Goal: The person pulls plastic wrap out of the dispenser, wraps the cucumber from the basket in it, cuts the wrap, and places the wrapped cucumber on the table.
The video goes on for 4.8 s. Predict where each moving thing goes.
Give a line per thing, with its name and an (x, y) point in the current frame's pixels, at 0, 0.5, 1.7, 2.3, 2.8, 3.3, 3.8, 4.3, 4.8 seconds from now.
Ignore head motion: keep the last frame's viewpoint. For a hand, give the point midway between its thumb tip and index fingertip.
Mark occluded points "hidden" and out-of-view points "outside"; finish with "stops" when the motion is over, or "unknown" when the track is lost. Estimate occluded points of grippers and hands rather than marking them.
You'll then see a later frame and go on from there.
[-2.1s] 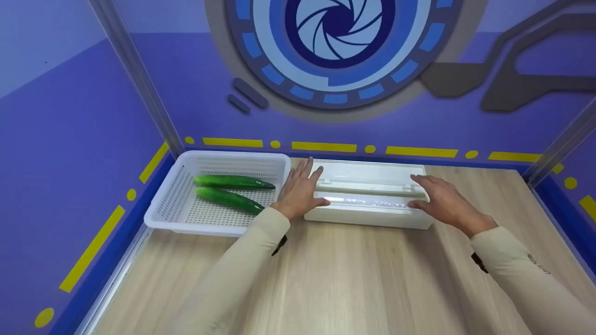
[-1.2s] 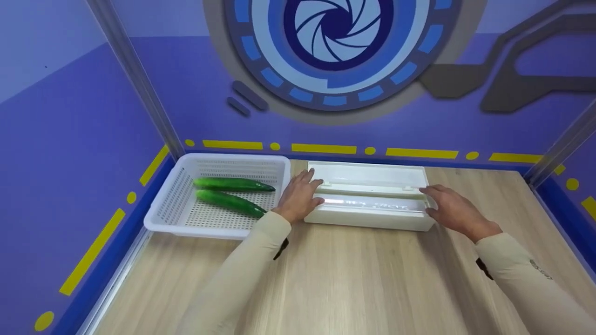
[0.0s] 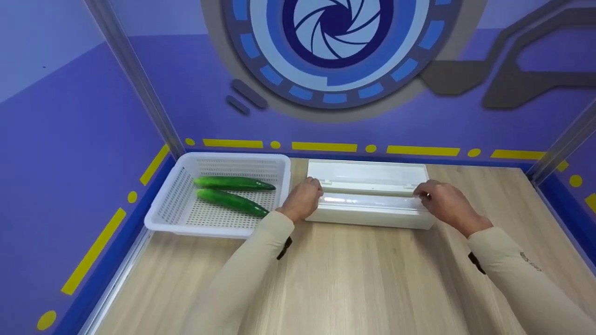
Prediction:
clear plastic wrap: (369, 199) (370, 199) (372, 196) (373, 192) (374, 188) (375, 185) (377, 181) (380, 180) (380, 186)
left hand: (324, 194) (329, 194) (330, 189) (330, 183) (329, 177) (328, 172) (328, 165) (330, 162) (329, 177)
right hand: (420, 201) (420, 201) (425, 193) (432, 187) (435, 182) (440, 177) (446, 170) (453, 168) (458, 183)

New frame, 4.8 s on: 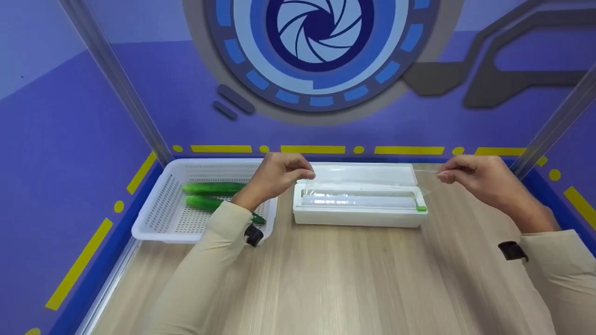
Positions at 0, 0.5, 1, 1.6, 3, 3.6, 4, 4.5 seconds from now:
clear plastic wrap: (367, 186) (369, 195) (367, 211) (366, 226) (367, 252) (366, 260) stops
left hand: (317, 179) (316, 197) (310, 212) (308, 225) (318, 286) (318, 297) stops
right hand: (443, 181) (446, 204) (443, 230) (436, 259) (437, 300) (433, 303) (430, 302) (425, 300)

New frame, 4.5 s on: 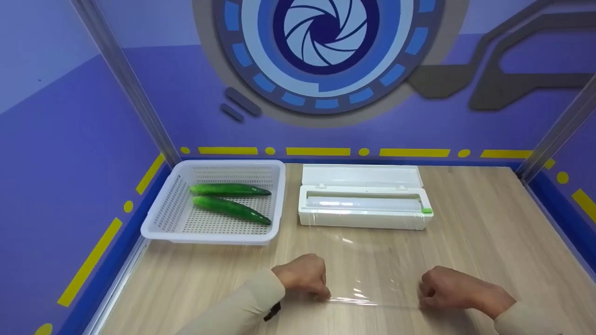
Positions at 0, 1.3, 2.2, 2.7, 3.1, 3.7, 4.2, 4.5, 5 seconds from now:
left hand: (323, 297) (327, 298) (327, 298) (326, 282) (311, 234) (273, 205) (259, 211) (253, 215) (249, 217)
right hand: (430, 302) (424, 297) stops

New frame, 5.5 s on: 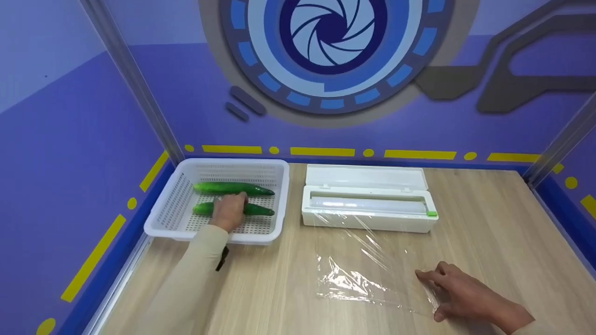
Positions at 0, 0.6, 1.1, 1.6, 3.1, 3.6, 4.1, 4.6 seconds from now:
green cucumber: (234, 208) (238, 202) (248, 193) (266, 195) (340, 239) (360, 258) (369, 267) (375, 272)
left hand: (248, 209) (255, 201) (268, 194) (288, 194) (361, 244) (379, 265) (389, 274) (395, 279)

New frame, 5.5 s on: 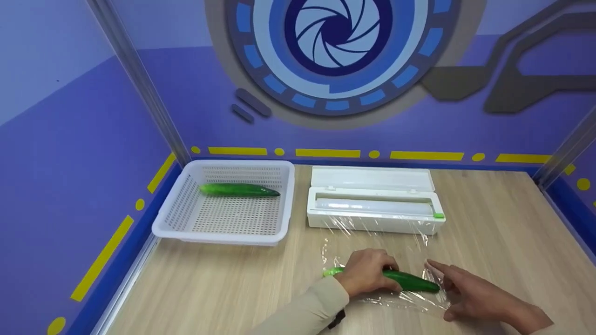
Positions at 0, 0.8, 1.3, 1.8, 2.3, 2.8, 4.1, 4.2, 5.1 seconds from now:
left hand: (401, 284) (402, 285) (401, 286) (400, 289) (401, 288) (401, 288) (381, 282) (371, 290) (333, 305)
right hand: (437, 291) (444, 312) (447, 291) (441, 282) (431, 281) (433, 280) (428, 293) stops

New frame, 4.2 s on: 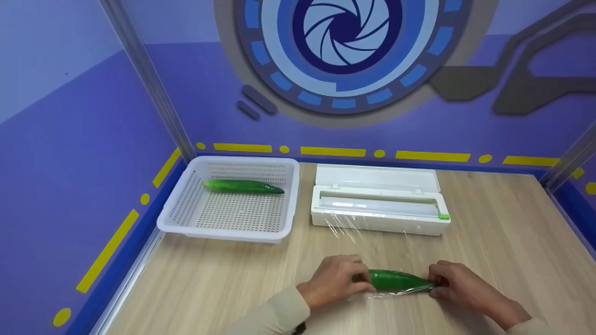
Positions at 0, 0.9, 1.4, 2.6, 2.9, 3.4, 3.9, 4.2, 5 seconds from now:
left hand: (374, 289) (336, 303) (343, 294) (333, 268) (331, 269) (335, 271) (339, 277) stops
right hand: (430, 294) (432, 294) (431, 294) (430, 293) (430, 294) (430, 294) (430, 294) (429, 294) (428, 282)

